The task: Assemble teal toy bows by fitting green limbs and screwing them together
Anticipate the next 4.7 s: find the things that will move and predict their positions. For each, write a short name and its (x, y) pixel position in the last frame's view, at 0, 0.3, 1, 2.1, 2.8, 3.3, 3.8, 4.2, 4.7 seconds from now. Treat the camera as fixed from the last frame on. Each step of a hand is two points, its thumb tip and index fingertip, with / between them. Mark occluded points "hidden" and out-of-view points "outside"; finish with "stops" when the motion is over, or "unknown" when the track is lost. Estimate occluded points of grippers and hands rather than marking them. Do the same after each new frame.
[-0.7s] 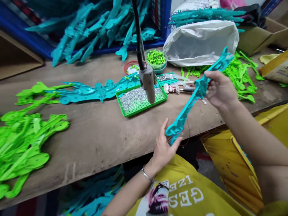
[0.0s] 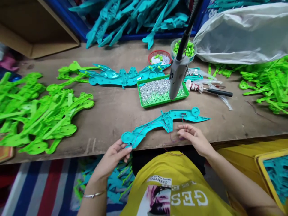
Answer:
teal bow half with wire: (166, 120) (164, 119) (159, 121) (158, 120) (155, 121) (156, 123) (157, 122) stops
left hand: (134, 147)/(133, 144) (122, 139)/(114, 133) (170, 119)/(171, 118) (170, 126)/(175, 126) (160, 127)/(162, 116) (165, 132)/(161, 115) (164, 131)/(162, 113) (164, 131)/(162, 114) (167, 131)/(165, 113)
right hand: (179, 132)/(178, 129) (186, 135)/(182, 131) (191, 101)/(187, 98) (197, 74)/(194, 74) (189, 73)/(186, 74) unknown

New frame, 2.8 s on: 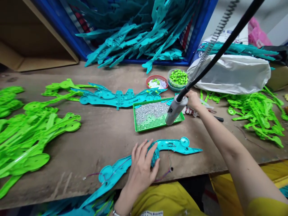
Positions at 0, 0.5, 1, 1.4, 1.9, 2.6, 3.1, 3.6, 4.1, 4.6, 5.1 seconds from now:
teal bow half with wire: (151, 151) (151, 152) (152, 152) (152, 152) (155, 155) (154, 155) (155, 153) (155, 155) (155, 155) (156, 157) (157, 158)
left hand: (155, 158)/(158, 145) (160, 162)/(157, 143) (159, 161)/(158, 141) (160, 163)/(158, 142) (163, 165)/(162, 143) (161, 166)/(162, 144) (162, 166)/(160, 145) (162, 167)/(160, 146) (162, 167)/(160, 146) (163, 168)/(161, 147) (164, 168)/(162, 148)

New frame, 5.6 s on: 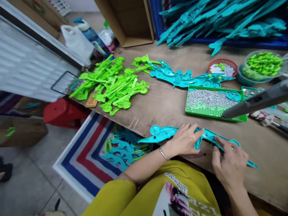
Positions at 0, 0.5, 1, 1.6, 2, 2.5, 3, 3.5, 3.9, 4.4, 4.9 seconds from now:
teal bow half with wire: (198, 136) (195, 133) (195, 133) (195, 133) (195, 133) (195, 133) (195, 133) (195, 136) (197, 139) (194, 138) (192, 141)
left hand: (200, 151)/(204, 130) (181, 135)/(184, 130) (188, 161)/(185, 153) (205, 159)/(194, 145) (209, 153)/(199, 144) (209, 157)/(199, 145) (177, 143)/(178, 145) (158, 130)/(158, 131) (157, 130)/(158, 132) (175, 127)/(177, 126) (218, 148)/(217, 147)
right hand: (216, 146)/(217, 138) (244, 162)/(240, 157) (205, 160)/(204, 157) (206, 159)/(209, 153) (210, 162)/(207, 157) (208, 158)/(213, 152) (218, 155)/(222, 153) (197, 128)/(192, 124) (200, 134)/(194, 131) (199, 132)/(192, 129) (197, 150)/(204, 124)

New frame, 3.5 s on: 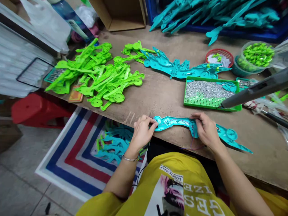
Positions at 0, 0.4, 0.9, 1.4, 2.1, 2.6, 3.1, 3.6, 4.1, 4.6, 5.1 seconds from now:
left hand: (157, 124)/(157, 125) (157, 123)/(158, 125) (179, 118)/(181, 116) (228, 134)/(227, 134) (193, 135)/(194, 122) (188, 134)/(187, 131) (191, 129)/(187, 127) (200, 129)/(197, 132) (199, 130)/(199, 135) (190, 133)/(188, 133) (190, 131)/(190, 131)
right hand: (197, 119)/(191, 116) (200, 125)/(194, 122) (199, 123)/(192, 120) (202, 139)/(213, 112) (215, 133)/(212, 133) (209, 130)/(207, 132) (208, 130)/(205, 132) (212, 133)/(209, 135) (209, 132)/(206, 134) (204, 131)/(202, 133) (204, 130)/(202, 133)

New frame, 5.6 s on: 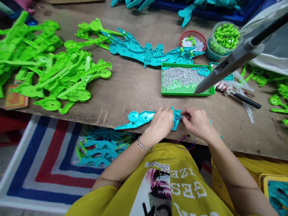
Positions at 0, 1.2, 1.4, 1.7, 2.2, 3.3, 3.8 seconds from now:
left hand: (169, 117)/(171, 116) (157, 116)/(157, 117) (157, 118)/(157, 119) (157, 120)/(157, 122) (157, 120)/(158, 121) (162, 117)/(165, 118) (162, 118)/(165, 118)
right hand: (184, 117)/(180, 116) (181, 116)/(177, 113) (184, 111)/(181, 108) (176, 117)/(174, 112) (175, 117)/(176, 113) (179, 114)/(179, 110) (180, 118)/(177, 112)

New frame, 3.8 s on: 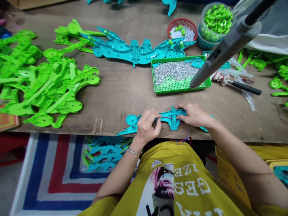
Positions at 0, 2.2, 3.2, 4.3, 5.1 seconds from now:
teal bow half with wire: (173, 118) (178, 113) (188, 119) (194, 116) (196, 115)
green plastic bow limb: hidden hidden hidden (15, 37) (144, 115)
left hand: (159, 119)/(162, 118) (119, 114)/(118, 112) (136, 123)/(136, 124) (65, 83)/(39, 66) (146, 113)/(131, 102)
right hand: (178, 116)/(174, 110) (192, 122)/(187, 122) (161, 124)/(158, 108) (168, 107)/(167, 107) (173, 107)/(170, 107)

